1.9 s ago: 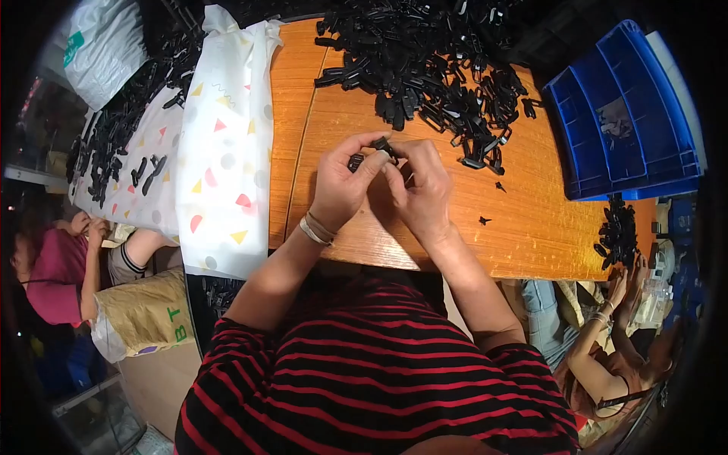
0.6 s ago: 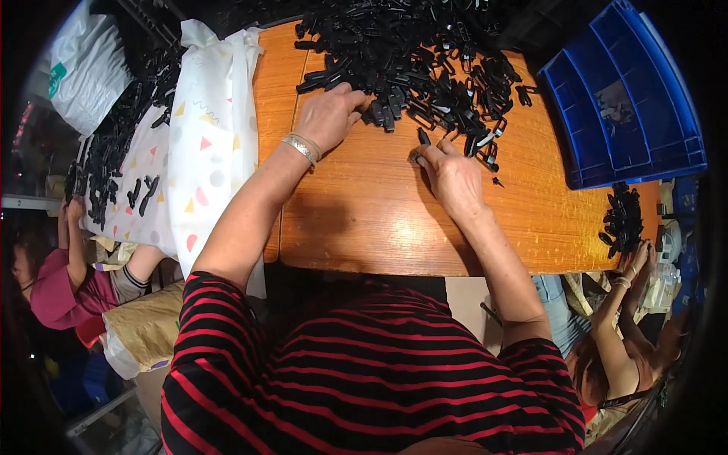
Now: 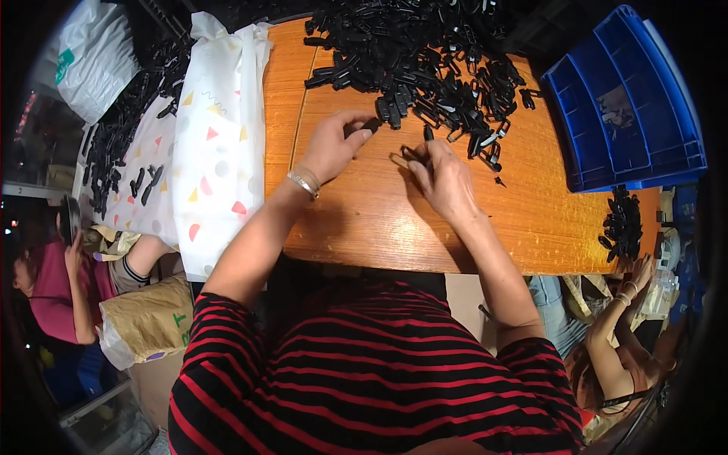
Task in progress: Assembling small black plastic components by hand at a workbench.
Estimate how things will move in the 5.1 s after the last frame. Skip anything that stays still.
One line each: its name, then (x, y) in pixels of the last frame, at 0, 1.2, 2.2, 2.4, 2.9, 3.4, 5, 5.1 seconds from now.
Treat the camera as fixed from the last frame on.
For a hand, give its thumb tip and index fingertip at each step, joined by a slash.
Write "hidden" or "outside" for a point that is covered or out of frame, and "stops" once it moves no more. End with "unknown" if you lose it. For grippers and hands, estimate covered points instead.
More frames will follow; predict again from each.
black plastic clip body: (366, 126) (384, 157) hidden hidden hidden hidden hidden hidden
black plastic clip frame: (412, 155) (395, 162) hidden hidden hidden hidden hidden hidden
black plastic clip frame: (428, 133) (428, 133) (428, 133) (426, 130) (407, 154) (403, 169) (393, 165) hidden
black plastic clip body: hidden hidden hidden hidden (381, 110) (383, 115) (391, 162) hidden
left hand: (367, 128)/(366, 112) (386, 166)/(391, 150) (300, 270)/(306, 260) (244, 321)/(244, 311) (319, 189)/(318, 190) (380, 120)/(368, 111) (389, 137)/(396, 155) (402, 128)/(402, 129)
right hand: (416, 163)/(422, 153) (394, 167)/(412, 140) (350, 239)/(342, 214) (416, 148)/(424, 141) (405, 164)/(416, 159) (408, 178)/(412, 166) (386, 170)/(395, 154) (422, 134)/(428, 124)

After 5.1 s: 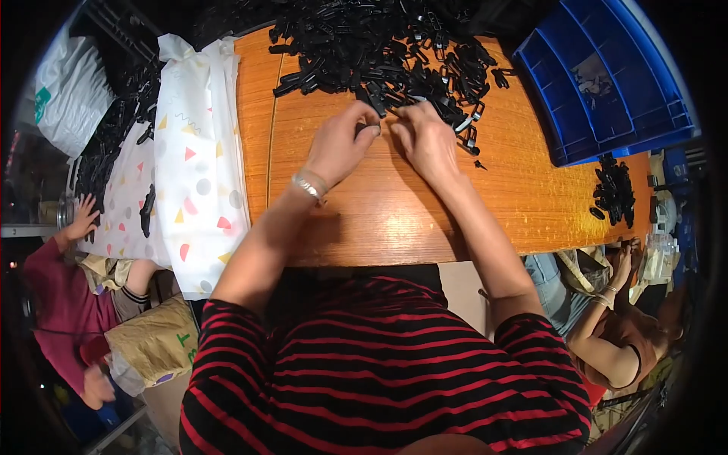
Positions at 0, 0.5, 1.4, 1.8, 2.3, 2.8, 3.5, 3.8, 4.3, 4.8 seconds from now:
black plastic clip body: (365, 127) (363, 133) (344, 144) (343, 153) (326, 192) hidden hidden hidden hidden hidden
black plastic clip frame: (395, 111) (393, 126) (363, 146) (370, 163) (337, 194) hidden hidden hidden hidden hidden
black plastic clip frame: hidden hidden hidden hidden hidden hidden (392, 150) (388, 165) (389, 141) (372, 138)
black plastic clip body: hidden hidden (372, 109) (372, 109) (372, 109) (372, 109) (372, 109) (375, 104) (355, 127) (357, 136)
left hand: (373, 124)/(373, 125) (360, 139)/(355, 128) (347, 152)/(346, 138) (346, 160)/(349, 144) (320, 164)/(340, 178) (252, 327)/(249, 330) (353, 115)/(363, 101) (352, 109)/(352, 99) (357, 134)/(354, 119) (357, 143)/(360, 126)
right hand: (395, 127)/(400, 116) (402, 136)/(401, 116) (363, 157)/(367, 142) (361, 164)/(364, 151) (329, 201)/(333, 167) (391, 144)/(394, 130) (404, 151)/(405, 144) (398, 162)/(405, 161) (390, 152)/(396, 141) (371, 148)/(376, 134)

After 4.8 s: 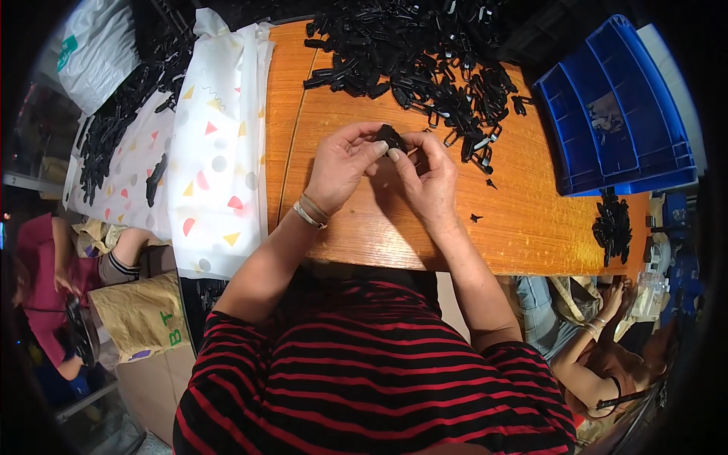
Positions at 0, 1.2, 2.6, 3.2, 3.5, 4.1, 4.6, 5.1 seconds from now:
black plastic clip body: (384, 136) hidden (359, 141) (360, 154) hidden hidden hidden hidden
black plastic clip body: hidden hidden (383, 130) (381, 137) (381, 159) hidden hidden hidden
black plastic clip frame: hidden (419, 107) (399, 136) (396, 146) (385, 166) hidden hidden hidden
left hand: (382, 144)/(386, 129) (420, 142)/(412, 132) (380, 135)/(383, 126) (384, 144)/(387, 133) (371, 139)/(388, 149) (270, 286)/(273, 295) (260, 332)/(254, 327) (369, 120)/(379, 113)
right hand: (394, 151)/(401, 139) (424, 116)/(424, 106) (396, 148)/(399, 124) (388, 155)/(397, 140) (368, 168)/(391, 138) (414, 141)/(422, 128) (415, 127)/(415, 115) (416, 143)/(421, 146)

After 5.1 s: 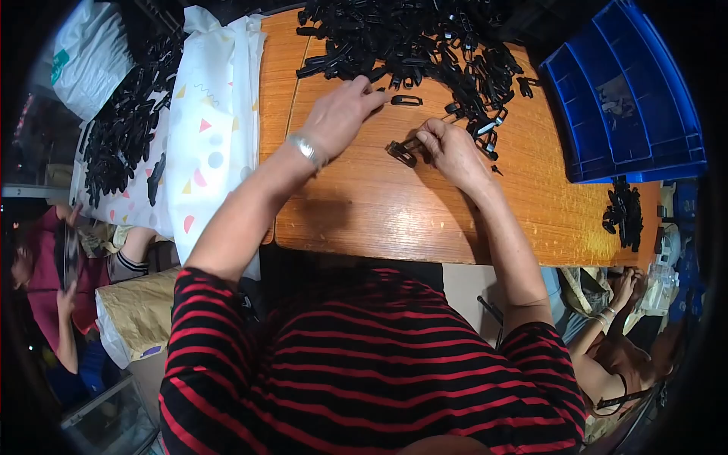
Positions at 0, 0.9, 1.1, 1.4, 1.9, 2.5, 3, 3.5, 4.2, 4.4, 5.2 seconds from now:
black plastic clip body: (379, 98) (349, 115) (350, 119) (351, 134) (360, 142) (354, 155) (363, 156) hidden hidden hidden hidden
black plastic clip frame: (400, 154) (387, 174) (392, 167) (394, 182) (378, 145) (373, 163) (372, 163) hidden hidden hidden hidden
black plastic clip frame: (414, 142) (399, 136) (399, 136) (399, 136) (399, 136) (399, 136) (399, 136) (403, 144) (387, 174) (389, 165) (385, 144)
black plastic clip body: hidden hidden hidden hidden hidden hidden hidden hidden (369, 109) (369, 122) (373, 134)
left hand: (366, 106)/(377, 98) (353, 123)/(348, 109) (351, 125)/(351, 107) (355, 134)/(357, 123) (361, 147)/(365, 131) (361, 158)/(367, 144) (369, 132)/(375, 151) (374, 75)/(368, 76) (369, 115)/(365, 104) (369, 123)/(367, 116) (372, 141)/(376, 127)
right hand: (418, 129)/(423, 132) (387, 154)/(400, 144) (375, 177)/(398, 160) (385, 194)/(405, 176) (379, 154)/(391, 141) (362, 172)/(375, 154) (362, 173)/(374, 151) (399, 154)/(411, 138) (374, 182)/(392, 164) (387, 174)/(398, 157) (384, 151)/(389, 134)

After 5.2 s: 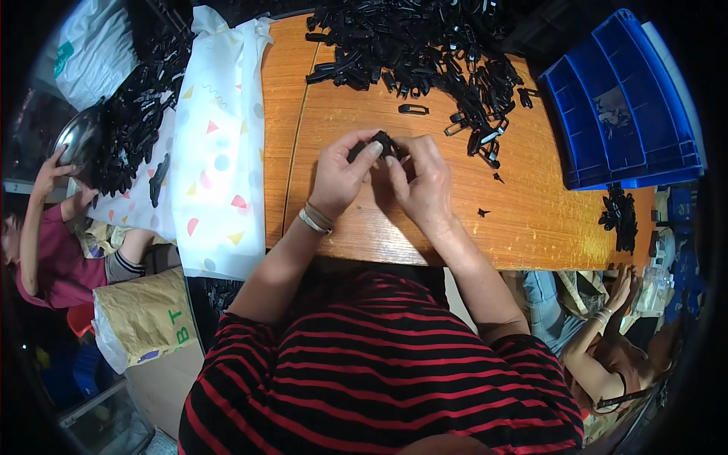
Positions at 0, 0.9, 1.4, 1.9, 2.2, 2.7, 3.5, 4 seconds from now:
black plastic clip frame: (413, 109) (412, 109) (409, 135) (397, 160) (389, 155) (370, 140) (370, 154) hidden
black plastic clip body: (381, 142) hidden hidden hidden hidden (340, 176) (347, 192) hidden
black plastic clip body: hidden hidden (338, 106) (343, 118) (350, 127) (359, 135) (363, 150) hidden
left hand: (380, 149)/(384, 135) (331, 86)/(326, 91) (345, 111)/(338, 101) (345, 121)/(337, 114) (351, 133)/(346, 122) (356, 142)/(360, 127) (361, 147)/(374, 141) (315, 220)/(322, 230)
right hand: (392, 159)/(396, 143) (403, 122)/(412, 109) (404, 151)/(407, 144) (410, 170)/(406, 161) (400, 163)/(404, 151) (375, 152)/(380, 137) (359, 169)/(372, 136) (335, 244)/(326, 215)

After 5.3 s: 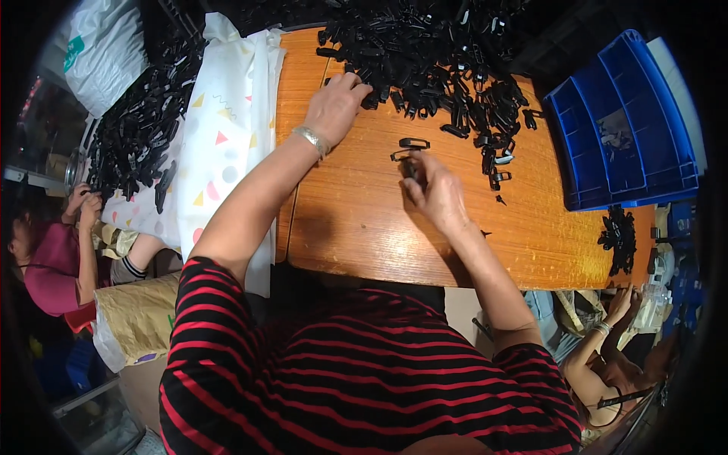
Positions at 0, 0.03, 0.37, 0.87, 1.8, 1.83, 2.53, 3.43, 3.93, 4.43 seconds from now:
black plastic clip frame: (408, 168) (407, 174) (395, 175) (391, 190) (390, 173) (390, 174) (386, 184) hidden hidden hidden
black plastic clip body: hidden hidden (361, 107) (355, 169) (370, 165) (370, 165) (371, 170) hidden hidden hidden
black plastic clip frame: (404, 155) (404, 155) (404, 155) (404, 155) (404, 155) (404, 155) (404, 155) (402, 154) (409, 156) (380, 144)
black plastic clip body: hidden hidden hidden (350, 100) (350, 100) (350, 100) (350, 100) (352, 97) (352, 112) (356, 156)
left hand: (357, 104)/(365, 89) (357, 103)/(366, 88) (362, 110)/(363, 98) (352, 168)/(357, 158) (364, 170)/(370, 154) (364, 171)/(370, 154) (371, 182)/(376, 165) (353, 105)/(344, 100) (352, 119)/(340, 113) (370, 158)/(369, 154)
right hand: (413, 174)/(419, 151) (408, 179)/(413, 156) (390, 182)/(398, 168) (405, 182)/(389, 174) (382, 178)/(386, 164) (382, 178)/(386, 164) (376, 191)/(379, 172) (405, 162)/(406, 142) (417, 159)/(416, 149) (381, 149)/(388, 137)

